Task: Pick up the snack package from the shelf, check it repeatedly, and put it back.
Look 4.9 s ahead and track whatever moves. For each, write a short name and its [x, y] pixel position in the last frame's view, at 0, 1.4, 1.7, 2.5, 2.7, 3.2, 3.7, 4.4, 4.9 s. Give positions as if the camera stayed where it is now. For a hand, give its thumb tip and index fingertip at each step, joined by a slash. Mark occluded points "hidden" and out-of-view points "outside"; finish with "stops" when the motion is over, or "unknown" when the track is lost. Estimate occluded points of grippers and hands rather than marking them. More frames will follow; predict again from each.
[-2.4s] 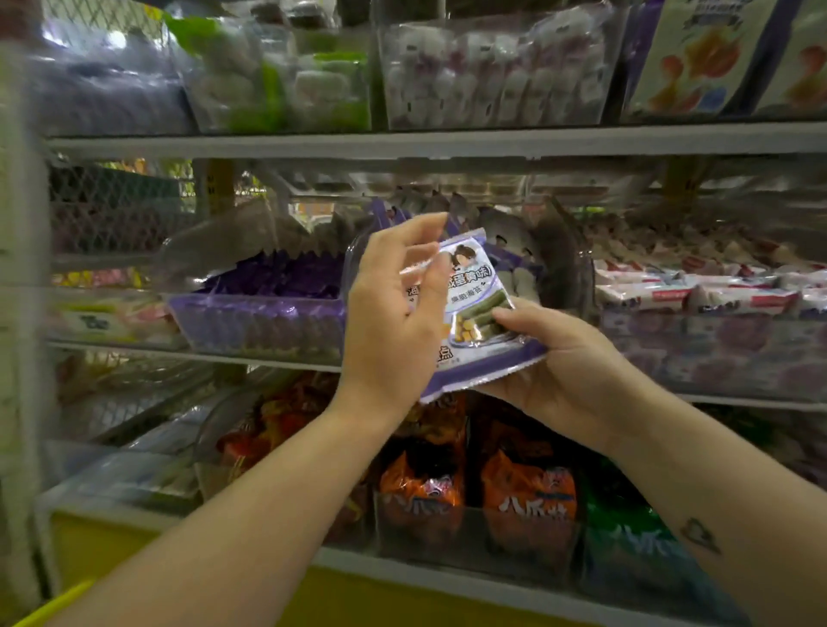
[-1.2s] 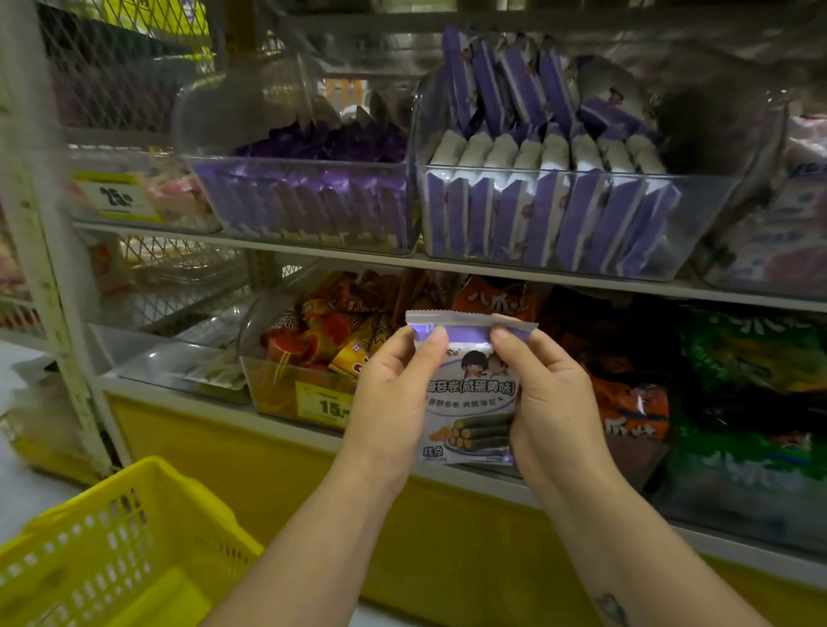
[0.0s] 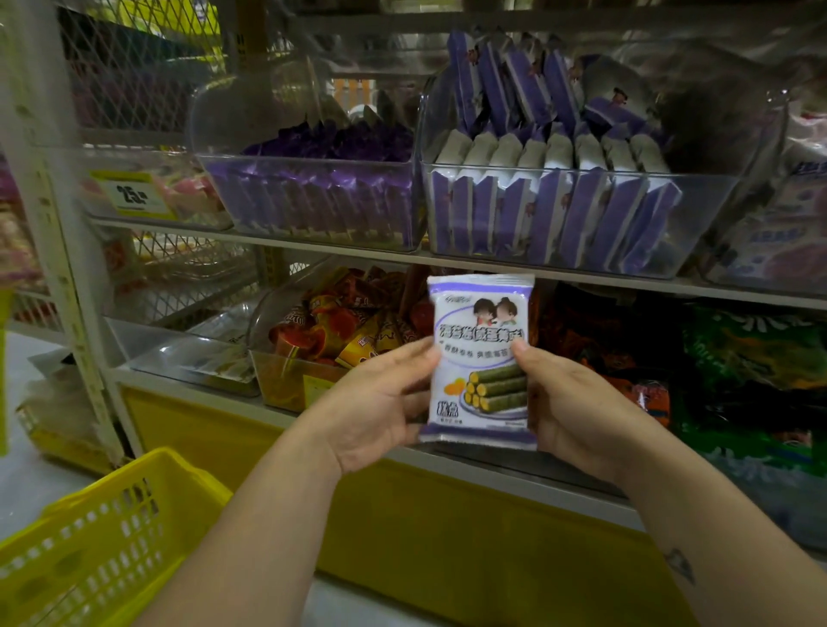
purple and white seaweed roll packet: [479, 361] [477, 335] [482, 358] [457, 360] [453, 375] [454, 366] [463, 371] [459, 359] [476, 351]
left hand: [444, 354]/[464, 349] [443, 367]/[477, 367] [441, 365]/[459, 349] [433, 341]/[428, 302] [437, 340]/[400, 284] [420, 325]/[409, 301] [410, 332]/[427, 310] [444, 374]/[409, 295] [479, 401]/[406, 308]
right hand: [507, 341]/[465, 356] [502, 330]/[499, 319] [500, 337]/[519, 318] [474, 351]/[475, 328] [449, 360]/[448, 315] [437, 382]/[433, 299] [446, 381]/[442, 306] [442, 373]/[440, 300] [464, 343]/[464, 293]

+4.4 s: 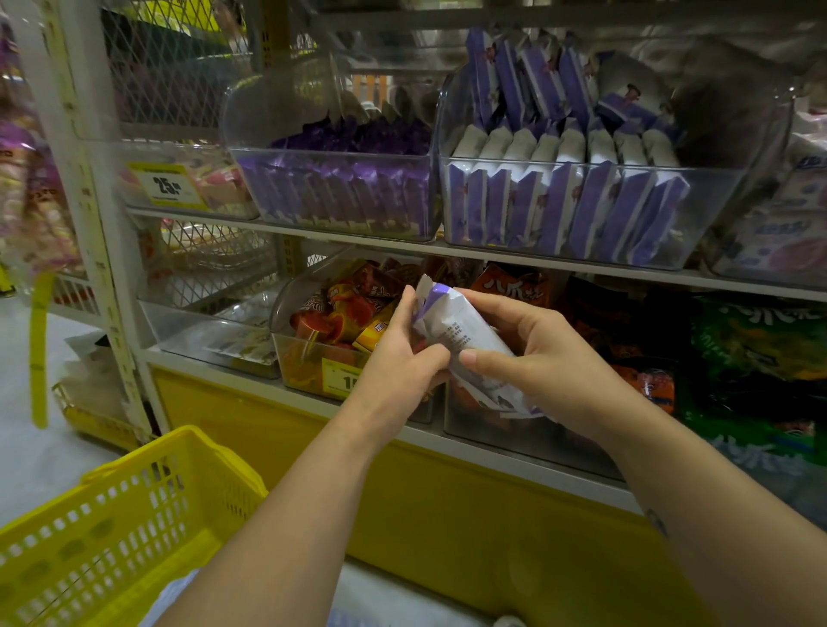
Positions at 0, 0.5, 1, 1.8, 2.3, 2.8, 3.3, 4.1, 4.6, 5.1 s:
purple and white seaweed roll packet: [470, 346] [487, 340] [566, 275] [682, 96] [716, 131] [689, 199] [684, 156] stops
bunch of purple and white snack packets: [549, 81] [549, 81] [549, 81] [549, 81] [549, 81] [549, 81] [549, 81] [598, 75] [614, 60] [626, 51]
left hand: [456, 356]/[424, 283] [488, 381]/[421, 295] [563, 349]/[516, 216] [699, 45]/[684, 57] [756, 91]/[727, 78] [722, 170]/[720, 154] [637, 98]/[652, 98] [570, 97]/[577, 35] [596, 97]/[604, 27] [618, 92]/[618, 11]
right hand: [454, 352]/[453, 283] [474, 325]/[476, 278] [597, 233]/[617, 179] [748, 80]/[730, 77] [751, 56]/[724, 50] [752, 54]/[726, 54] [696, 65]/[678, 55] [633, 59]/outside [627, 85]/[623, 43] [634, 89]/[623, 20]

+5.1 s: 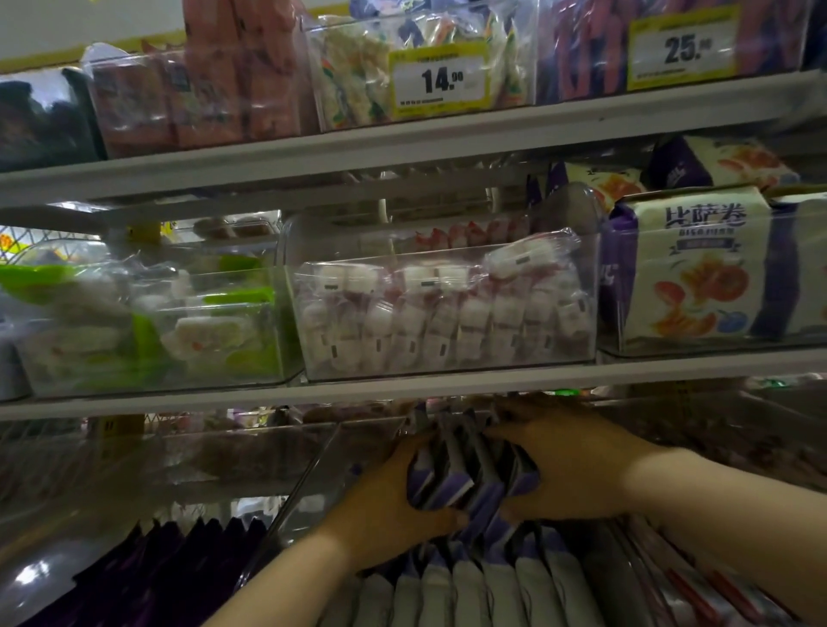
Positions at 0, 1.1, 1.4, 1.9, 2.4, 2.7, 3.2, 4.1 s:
purple and white seaweed roll packet: hidden hidden hidden hidden [330, 492] [317, 516] outside outside
bunch of purple and white snack packets: [468, 468] [430, 492] [425, 491] [424, 490] [424, 485] [431, 491] [473, 437] [473, 437]
left hand: [474, 520]/[449, 419] [351, 478]/[375, 470] [316, 548]/[336, 526] [325, 509]/[329, 513] [322, 427]/[327, 448] [282, 424]/[304, 448] outside outside
right hand: [490, 517]/[457, 427] [434, 521]/[406, 447] [418, 521]/[404, 444] [418, 514]/[408, 448] [415, 511]/[405, 448] [384, 530]/[377, 448] outside outside

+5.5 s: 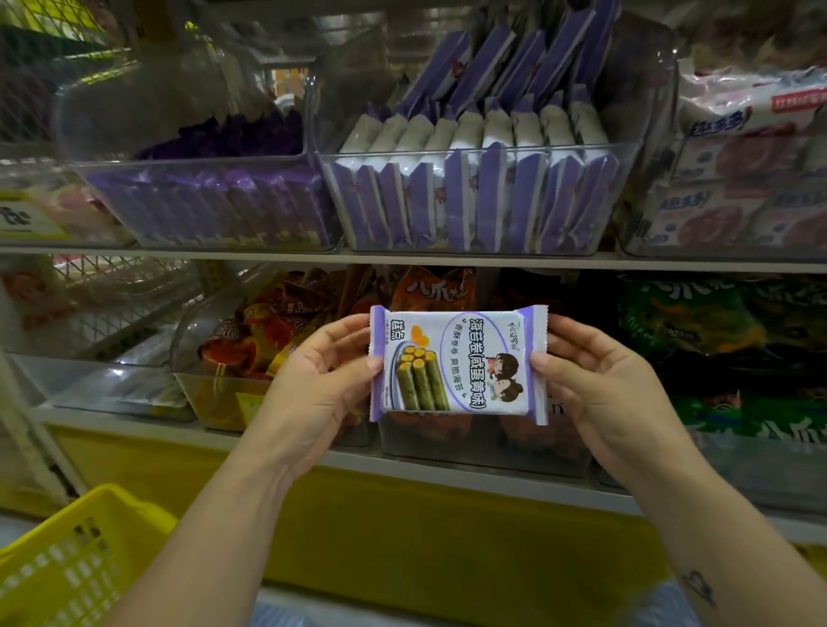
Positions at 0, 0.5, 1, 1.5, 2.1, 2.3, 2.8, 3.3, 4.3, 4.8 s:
purple and white seaweed roll packet: [457, 363] [480, 373] [487, 369] [474, 335] [462, 360] [469, 362] [462, 369] [458, 373] outside outside
left hand: [379, 363]/[376, 323] [397, 371]/[410, 349] [386, 350]/[397, 320] [456, 372]/[465, 316] [431, 342]/[434, 303] [463, 376]/[441, 304] [454, 411]/[419, 301] [431, 362]/[444, 334] [370, 84]/outside [313, 0]/outside
right hand: [531, 356]/[537, 320] [549, 345]/[542, 335] [549, 330]/[532, 328] [541, 318]/[513, 305] [493, 347]/[481, 326] [491, 345]/[486, 327] [468, 364]/[476, 339] [464, 374]/[464, 354] [432, 75]/[413, 22] [404, 57]/[394, 70]

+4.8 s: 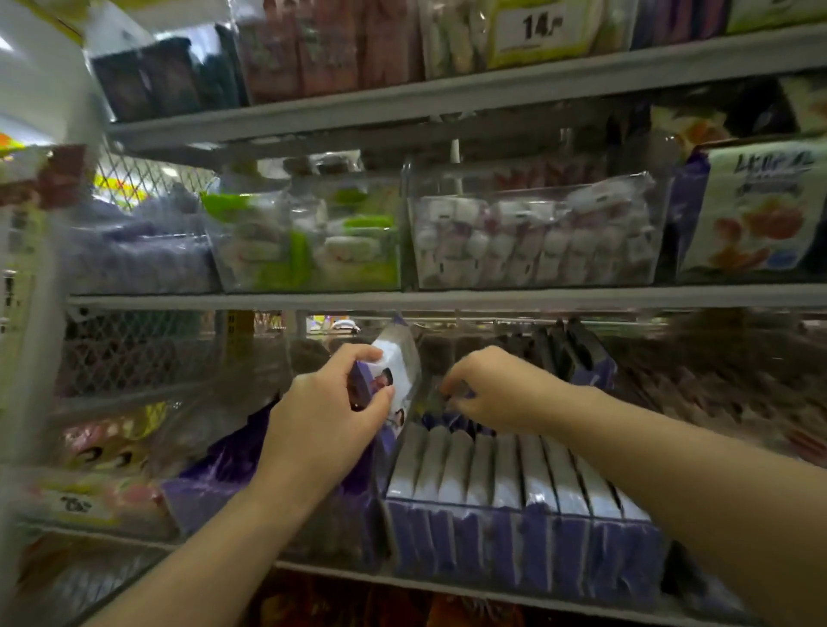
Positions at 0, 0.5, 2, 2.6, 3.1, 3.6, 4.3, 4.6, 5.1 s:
purple and white seaweed roll packet: [392, 381] [394, 365] [431, 391] hidden hidden [437, 392] stops
purple and white seaweed roll packet: hidden hidden hidden [463, 373] [500, 415] outside outside outside outside
left hand: [390, 387]/[383, 358] [399, 360]/[391, 343] [432, 359]/[437, 364] [425, 376]/[448, 357] [458, 382]/[439, 369] outside/[490, 548] outside outside outside
right hand: [450, 399]/[440, 401] [424, 415]/[424, 415] [454, 370]/[444, 377] [478, 331]/[472, 340] [570, 454]/[560, 451] outside/[571, 594] outside outside outside

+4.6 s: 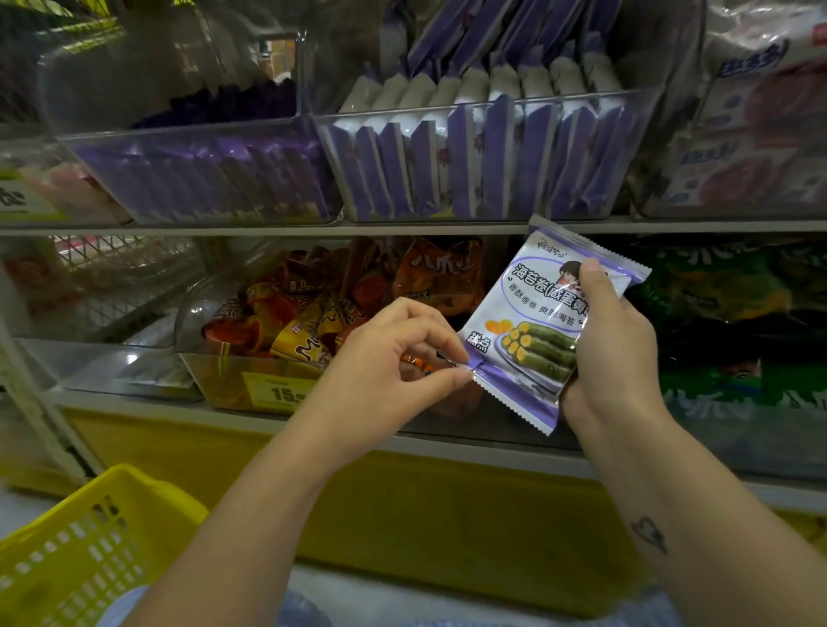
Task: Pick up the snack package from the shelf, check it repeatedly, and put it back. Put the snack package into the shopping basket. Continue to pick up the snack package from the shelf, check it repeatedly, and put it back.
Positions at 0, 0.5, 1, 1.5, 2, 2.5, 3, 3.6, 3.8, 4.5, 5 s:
purple and white seaweed roll packet: [548, 323] [541, 333] [536, 335] [433, 326] [65, 438] [90, 579] [173, 626] outside outside hidden hidden
bunch of purple and white snack packets: [510, 32] [510, 32] [510, 32] [510, 32] [510, 32] [510, 32] [510, 32] [510, 32] [510, 32] [510, 32] [516, 4]
yellow plastic shopping basket: [90, 553] [90, 553] [90, 553] [90, 553] [90, 553] [90, 553] outside outside outside [103, 580] hidden
left hand: [473, 377]/[476, 363] [482, 382]/[479, 357] [454, 339]/[456, 342] [349, 325]/[355, 337] outside/[21, 430] [83, 608]/[84, 577] outside/[168, 601] outside outside/[229, 625] [212, 204]/[247, 185] [337, 54]/[350, 39]
right hand: [575, 257]/[546, 269] [572, 266]/[548, 273] [564, 273]/[541, 282] [449, 287]/[416, 291] [95, 404]/[94, 421] [199, 537]/[211, 508] [282, 533]/[272, 508] [324, 503]/[304, 481] [314, 517]/[300, 489] [258, 217]/[244, 207] [460, 16]/outside

